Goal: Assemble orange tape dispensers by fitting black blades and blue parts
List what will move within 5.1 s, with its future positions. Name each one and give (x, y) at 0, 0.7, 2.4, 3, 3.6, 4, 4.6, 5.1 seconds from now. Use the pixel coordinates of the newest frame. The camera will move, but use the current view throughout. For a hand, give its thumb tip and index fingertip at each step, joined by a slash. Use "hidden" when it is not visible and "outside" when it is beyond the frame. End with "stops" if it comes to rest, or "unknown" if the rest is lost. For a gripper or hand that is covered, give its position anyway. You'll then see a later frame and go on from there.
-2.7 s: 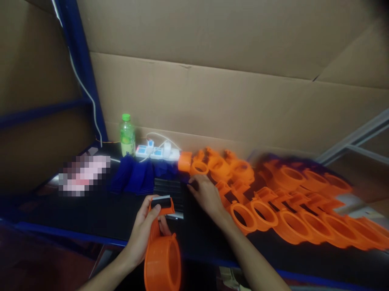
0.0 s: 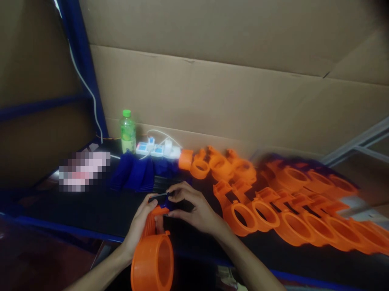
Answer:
orange tape dispenser body: (152, 251) (154, 250) (158, 243) (157, 242) (158, 237) (167, 236) (168, 232) (170, 237)
small blue side cap: (164, 203) (162, 202) (154, 202) (152, 199) (144, 195) (145, 198) (146, 199) (148, 207)
blue cover plate: (160, 168) (160, 168) hidden (150, 168) (163, 159) (163, 195) (170, 202) (171, 213)
left hand: (158, 199)/(161, 200) (156, 197)/(157, 196) (156, 199)/(158, 190) (153, 196)/(164, 193) (149, 192)/(164, 193) (151, 197)/(156, 194) (151, 196)/(156, 187) (157, 208)/(155, 190)
right hand: (171, 213)/(172, 204) (165, 211)/(164, 205) (151, 167)/(153, 162) (144, 163)/(150, 163) (170, 150)/(170, 151) (170, 203)/(160, 193) (169, 210)/(166, 198) (172, 209)/(173, 204)

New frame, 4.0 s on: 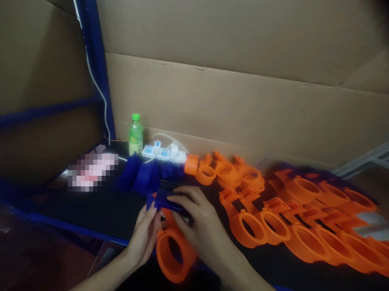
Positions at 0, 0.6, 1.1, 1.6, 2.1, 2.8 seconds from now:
orange tape dispenser body: (173, 242) (174, 239) (176, 244) (175, 248) stops
small blue side cap: (151, 202) (152, 203) (154, 212) (156, 227) stops
blue cover plate: (170, 200) (177, 208) (179, 220) (185, 240) (186, 246) (180, 234)
left hand: (157, 201)/(162, 199) (157, 200)/(162, 191) (163, 213)/(161, 195) (167, 234)/(167, 199) (165, 240)/(167, 201) (166, 238)/(165, 200)
right hand: (177, 209)/(167, 198) (175, 216)/(173, 203) (179, 216)/(179, 210) (180, 213)/(178, 212) (182, 215)/(180, 214) (184, 226)/(182, 205)

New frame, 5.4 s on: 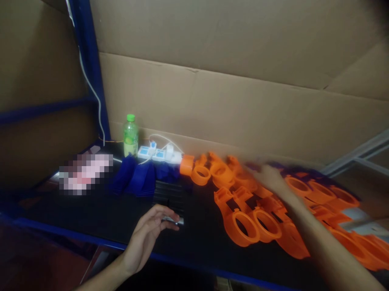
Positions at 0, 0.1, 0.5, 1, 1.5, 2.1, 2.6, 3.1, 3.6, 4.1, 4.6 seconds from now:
orange tape dispenser body: (258, 174) (256, 175) (258, 177) (260, 180) (264, 184) stops
orange tape dispenser body: (241, 171) (241, 171) (241, 168) (242, 161) (181, 227) (153, 245) (152, 248) (151, 249) (151, 249) (151, 250) (155, 259)
silver metal blade: hidden hidden hidden hidden hidden (172, 219) (172, 219) (176, 219) (182, 221) (189, 223) (200, 224)
left hand: (159, 216)/(173, 215) (160, 216)/(174, 215) (162, 217)/(174, 216) (163, 217)/(173, 216) (155, 220)/(161, 193) (146, 199)/(164, 199) (148, 199)/(166, 200) (149, 199)/(168, 202) (149, 200)/(168, 204) (148, 199)/(168, 203) (166, 210)/(175, 209)

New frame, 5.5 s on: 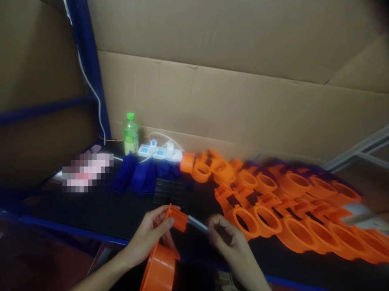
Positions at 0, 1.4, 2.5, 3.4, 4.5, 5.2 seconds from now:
orange tape dispenser body: (161, 257) (163, 257) (163, 255) (162, 251) (162, 249) (164, 249)
silver metal blade: (198, 224) (183, 214) (175, 207) (174, 205) (167, 197) (168, 198)
black rectangular insert: hidden hidden (169, 196) (171, 193) (184, 191) (169, 206)
left hand: (174, 214)/(178, 205) (176, 219)/(179, 206) (175, 215)/(179, 205) (170, 209)/(176, 204) (164, 201)/(171, 202) (168, 205)/(170, 202)
right hand: (207, 225)/(210, 233) (192, 214)/(195, 222) (184, 208)/(188, 214) (170, 196)/(169, 191) (189, 193)/(190, 188) (181, 213)/(179, 208)

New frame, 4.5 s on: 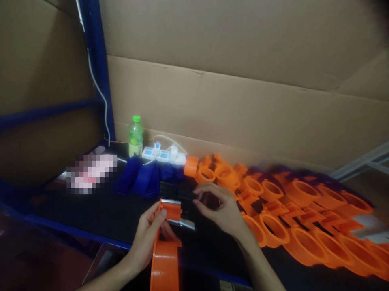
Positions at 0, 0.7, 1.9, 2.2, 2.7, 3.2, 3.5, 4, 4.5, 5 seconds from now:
silver metal blade: (171, 201) (172, 202) (170, 202) (164, 201) (162, 201) (163, 200) (162, 199) (160, 199) (164, 202) (163, 200)
black rectangular insert: (188, 196) (174, 211) (170, 208) (165, 207) stops
small blue side cap: hidden hidden hidden hidden hidden (196, 192) (182, 204) (172, 208) (172, 214) (172, 210)
left hand: (168, 206)/(175, 206) (172, 210)/(173, 207) (172, 211)/(173, 200) (167, 206)/(169, 204) (163, 205)/(170, 208) (165, 204)/(170, 207) (164, 203)/(169, 203) (161, 203)/(161, 201) (163, 206)/(166, 205) (161, 204)/(164, 207)
right hand: (194, 198)/(194, 193) (186, 219)/(183, 213) (182, 215)/(176, 210) (183, 216)/(173, 204) (198, 195)/(196, 190) (198, 194)/(197, 190) (188, 206)/(184, 202) (177, 221)/(172, 217) (181, 219)/(174, 214) (179, 217)/(174, 213)

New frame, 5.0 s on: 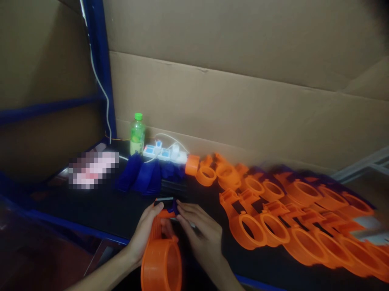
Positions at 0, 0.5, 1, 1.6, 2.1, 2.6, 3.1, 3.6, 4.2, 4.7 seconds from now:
orange tape dispenser body: (162, 254) (161, 256) (159, 261) (169, 255) (165, 249) (162, 247) (163, 245) (168, 242) (176, 248) (178, 248)
small blue side cap: (173, 209) (173, 211) (173, 215) (179, 209) (164, 202) (158, 202) (157, 200) (153, 198) (155, 207) (155, 207)
blue cover plate: (148, 178) (148, 178) (148, 178) (148, 178) (148, 178) (146, 177) (154, 165) (171, 190) (180, 214) (182, 217)
left hand: (163, 202)/(165, 205) (165, 204)/(169, 208) (166, 208)/(172, 210) (172, 210)/(174, 200) (164, 202)/(162, 194) (160, 201)/(160, 193) (159, 200)/(161, 195) (158, 199)/(166, 200) (160, 206)/(162, 203) (162, 207)/(163, 195)
right hand: (181, 216)/(176, 212) (181, 221)/(175, 216) (181, 230)/(174, 218) (183, 218)/(184, 203) (164, 174)/(167, 178) (149, 170)/(154, 165) (162, 157)/(166, 159) (184, 196)/(181, 193) (178, 221)/(175, 207) (180, 222)/(178, 208)

